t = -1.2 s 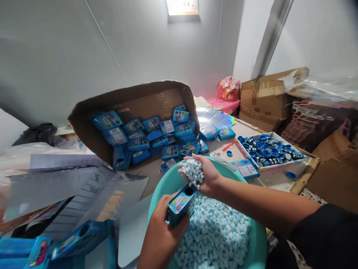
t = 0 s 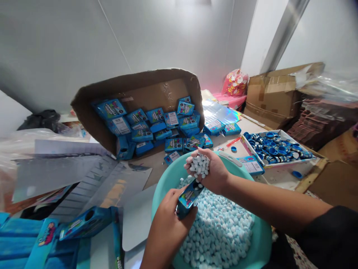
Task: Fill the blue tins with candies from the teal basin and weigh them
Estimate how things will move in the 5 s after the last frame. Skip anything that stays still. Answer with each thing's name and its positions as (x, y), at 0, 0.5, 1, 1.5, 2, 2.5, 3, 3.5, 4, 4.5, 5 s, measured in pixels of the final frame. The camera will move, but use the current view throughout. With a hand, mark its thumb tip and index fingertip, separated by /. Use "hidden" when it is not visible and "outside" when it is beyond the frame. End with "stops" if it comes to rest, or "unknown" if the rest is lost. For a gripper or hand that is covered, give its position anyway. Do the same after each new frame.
blue candy tin: (190, 197) (189, 197) (189, 197) (188, 198) (187, 196) (182, 197) (178, 195) (173, 193) (174, 195) (172, 192) (166, 193)
handful of pale blue candies: (199, 165) (199, 167) (198, 170) (197, 177) (192, 177) hidden hidden hidden hidden hidden hidden
left hand: (193, 206)/(194, 189) (193, 206)/(193, 189) (192, 205)/(192, 188) (192, 206)/(193, 189) (191, 207)/(191, 192) (190, 202)/(186, 193) (189, 199)/(183, 193) (186, 198)/(178, 193) (185, 199)/(178, 193) (182, 199)/(172, 192) (176, 195)/(167, 188)
right hand: (197, 148)/(195, 155) (197, 152)/(193, 159) (196, 157)/(192, 163) (195, 160)/(191, 168) (190, 167)/(187, 180) (187, 174)/(176, 190) (183, 178)/(174, 178) (182, 182)/(179, 186) (183, 186)/(176, 188) (188, 173)/(176, 172) (202, 264)/(186, 217)

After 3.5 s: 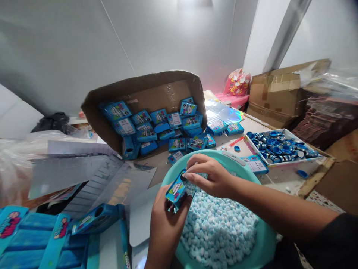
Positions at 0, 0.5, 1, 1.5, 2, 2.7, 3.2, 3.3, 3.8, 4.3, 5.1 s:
blue candy tin: (178, 191) (179, 192) (176, 190) (171, 190) (170, 188) (177, 188) (178, 189) (181, 191) (193, 200) (199, 208) (200, 208)
handful of pale blue candies: hidden hidden hidden hidden hidden hidden (213, 207) (215, 200) (213, 174) (215, 174) (212, 177)
left hand: (190, 195)/(182, 191) (190, 196)/(183, 191) (187, 196)/(177, 189) (180, 192)/(171, 186) (180, 194)/(175, 190) (182, 195)/(177, 183) (182, 197)/(178, 182) (183, 198)/(180, 182) (195, 210)/(193, 189) (200, 220)/(201, 196) (200, 221)/(202, 195)
right hand: (187, 179)/(184, 183) (187, 183)/(181, 185) (192, 171)/(181, 170) (207, 259)/(191, 215) (186, 197)/(180, 197) unknown

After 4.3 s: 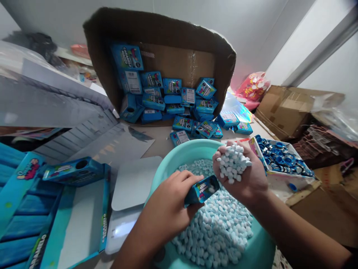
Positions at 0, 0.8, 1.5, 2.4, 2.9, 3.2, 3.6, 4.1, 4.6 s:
blue candy tin: (202, 191) (203, 192) (204, 190) (204, 189) (207, 198) (207, 196) (204, 195) (189, 179) (191, 181)
handful of pale blue candies: (233, 162) (231, 164) (236, 163) (233, 166) (233, 167) (232, 169) (228, 170) (204, 163) hidden
left hand: (200, 203)/(207, 180) (200, 204)/(208, 179) (200, 202)/(207, 180) (195, 203)/(206, 178) (206, 212)/(206, 200) (206, 211)/(210, 187) (200, 207)/(207, 182) (195, 185)/(195, 167) (196, 187)/(197, 171)
right hand: (235, 144)/(232, 144) (237, 143)/(234, 147) (241, 143)/(241, 149) (240, 143)/(239, 151) (241, 144)/(242, 153) (239, 145)/(239, 157) (239, 147)/(237, 159) (212, 159)/(204, 158) (213, 168)/(204, 167)

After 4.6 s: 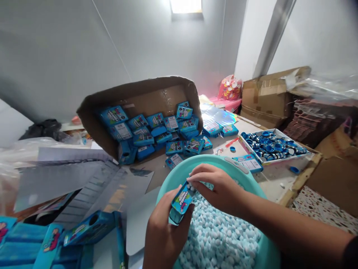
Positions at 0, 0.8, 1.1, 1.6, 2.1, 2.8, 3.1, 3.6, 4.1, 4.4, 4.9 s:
blue candy tin: (182, 202) (182, 201) (182, 201) (178, 200) (177, 197) (127, 210) (136, 215) stops
blue candy tin: (194, 146) (194, 146) (194, 146) (194, 146) (194, 146) (194, 146) (194, 146) (194, 146) (189, 137) (194, 197) (179, 183)
left hand: (190, 206)/(186, 191) (189, 205)/(186, 190) (189, 205)/(184, 190) (187, 203)/(180, 191) (185, 201)/(179, 191) (131, 213)/(121, 201) (139, 219)/(132, 197) (141, 232)/(143, 231) (186, 215)/(184, 198) (206, 209)/(194, 182) (192, 190)/(178, 187)
right hand: (194, 185)/(188, 186) (193, 187)/(189, 189) (195, 182)/(191, 185) (194, 185)/(184, 185) (192, 190)/(182, 191) (199, 181)/(194, 173) (197, 208)/(193, 193) (176, 182)/(179, 176) (188, 146)/(188, 130) (202, 212)/(193, 191) (212, 227)/(196, 190)

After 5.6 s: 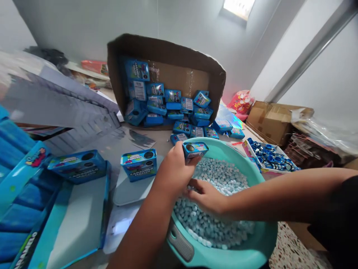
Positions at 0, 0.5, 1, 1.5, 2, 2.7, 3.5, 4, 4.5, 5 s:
blue candy tin: (195, 151) (193, 152) (195, 157) (203, 164) (200, 168) (201, 169) (200, 168) (200, 166) (198, 162) (188, 151)
handful of pale blue candies: hidden (198, 204) (222, 183) (218, 135) (213, 143) (215, 147) (213, 151) (213, 157) hidden hidden
left hand: (198, 155)/(190, 151) (198, 155)/(190, 151) (197, 160)/(193, 153) (210, 175)/(201, 168) (210, 177)/(206, 163) (210, 179)/(208, 160) (210, 178)/(207, 155) (210, 176)/(209, 161) (207, 169)/(201, 161) (197, 157)/(185, 143)
right hand: (181, 193)/(174, 186) (188, 174)/(171, 195) (218, 163)/(212, 167) (223, 120)/(218, 118) (216, 126)/(212, 128) (221, 122)/(218, 134) (219, 125)/(214, 138) (221, 123)/(212, 142) (231, 121)/(199, 140) (204, 158)/(210, 173)

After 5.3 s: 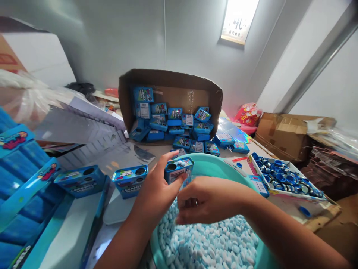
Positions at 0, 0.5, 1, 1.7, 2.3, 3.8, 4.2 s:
left hand: (185, 172)/(178, 153) (185, 176)/(188, 161) (186, 179)/(186, 173) (184, 178)/(179, 170) (182, 176)/(175, 164) unknown
right hand: (176, 223)/(189, 225) outside/(174, 254) (195, 260)/(178, 253) (191, 245)/(178, 231) (181, 242)/(172, 217) unknown

